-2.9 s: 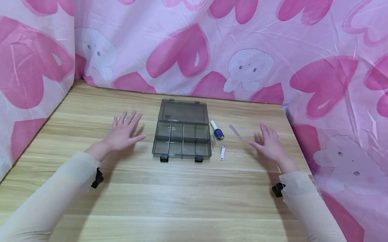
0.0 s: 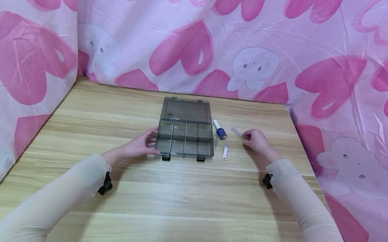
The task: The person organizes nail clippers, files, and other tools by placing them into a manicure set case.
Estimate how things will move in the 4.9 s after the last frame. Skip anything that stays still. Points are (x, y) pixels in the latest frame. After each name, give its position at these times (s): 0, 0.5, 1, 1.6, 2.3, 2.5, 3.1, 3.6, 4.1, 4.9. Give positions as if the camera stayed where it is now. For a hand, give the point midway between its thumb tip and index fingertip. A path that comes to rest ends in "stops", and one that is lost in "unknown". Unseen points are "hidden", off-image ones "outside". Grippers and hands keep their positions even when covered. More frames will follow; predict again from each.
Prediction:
pale lilac nail file: (238, 133) (238, 132) (237, 132) (228, 131) (217, 134) (213, 136) (204, 140) (199, 143) (198, 143) (196, 147)
right hand: (245, 139) (246, 138) (245, 135) (238, 135) (228, 138) (223, 139) (214, 143) (209, 145) (207, 146) (202, 149)

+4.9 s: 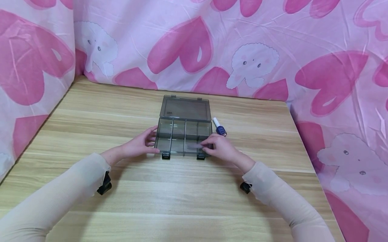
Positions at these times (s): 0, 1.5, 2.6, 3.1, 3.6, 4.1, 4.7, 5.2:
right hand: (202, 147) (222, 125) (219, 126) (219, 128) (220, 125) (221, 122) (219, 121) (217, 123)

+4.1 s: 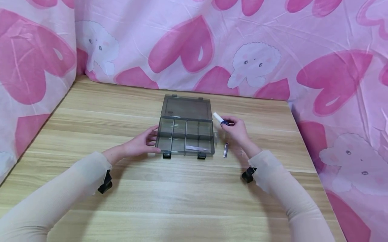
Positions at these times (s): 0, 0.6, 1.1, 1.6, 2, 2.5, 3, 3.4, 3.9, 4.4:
blue nail polish bottle with white cap: (222, 121) (220, 121) (218, 122) (214, 122) (209, 123) (206, 123) (204, 124) (202, 126) (201, 128) (200, 129)
right hand: (222, 122) (220, 120) (218, 122) (215, 123) (210, 124) (206, 124) (203, 125) (202, 126) (200, 128) (199, 130)

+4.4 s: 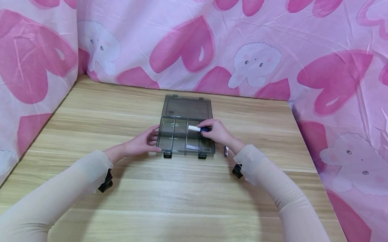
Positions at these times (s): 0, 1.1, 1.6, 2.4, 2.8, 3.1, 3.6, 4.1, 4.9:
silver nail clippers: (227, 151) (227, 151) (227, 151) (227, 151) (225, 149) (225, 144) (225, 141) (228, 136) (226, 135)
right hand: (199, 130) (200, 129) (207, 125) (229, 139) (227, 145) (224, 141) (225, 144) (228, 138) (227, 136)

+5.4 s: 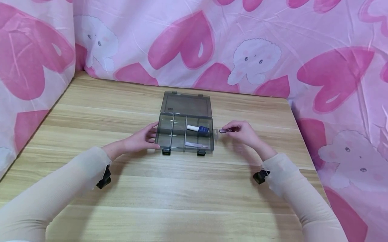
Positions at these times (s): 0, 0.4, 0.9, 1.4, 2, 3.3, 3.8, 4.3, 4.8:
silver nail clippers: (225, 130) (221, 130) (213, 129) (207, 129) (194, 130) (180, 137) (179, 138) (178, 138) (179, 141)
right hand: (226, 131) (222, 129) (214, 129) (207, 130) (195, 130) (180, 137) (178, 138) (177, 139) (177, 136)

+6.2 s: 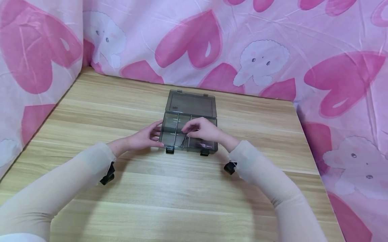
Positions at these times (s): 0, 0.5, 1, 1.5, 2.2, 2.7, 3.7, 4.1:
right hand: (185, 134) (204, 130) (225, 130) (238, 136) (247, 147) (246, 148) (245, 147) (245, 144)

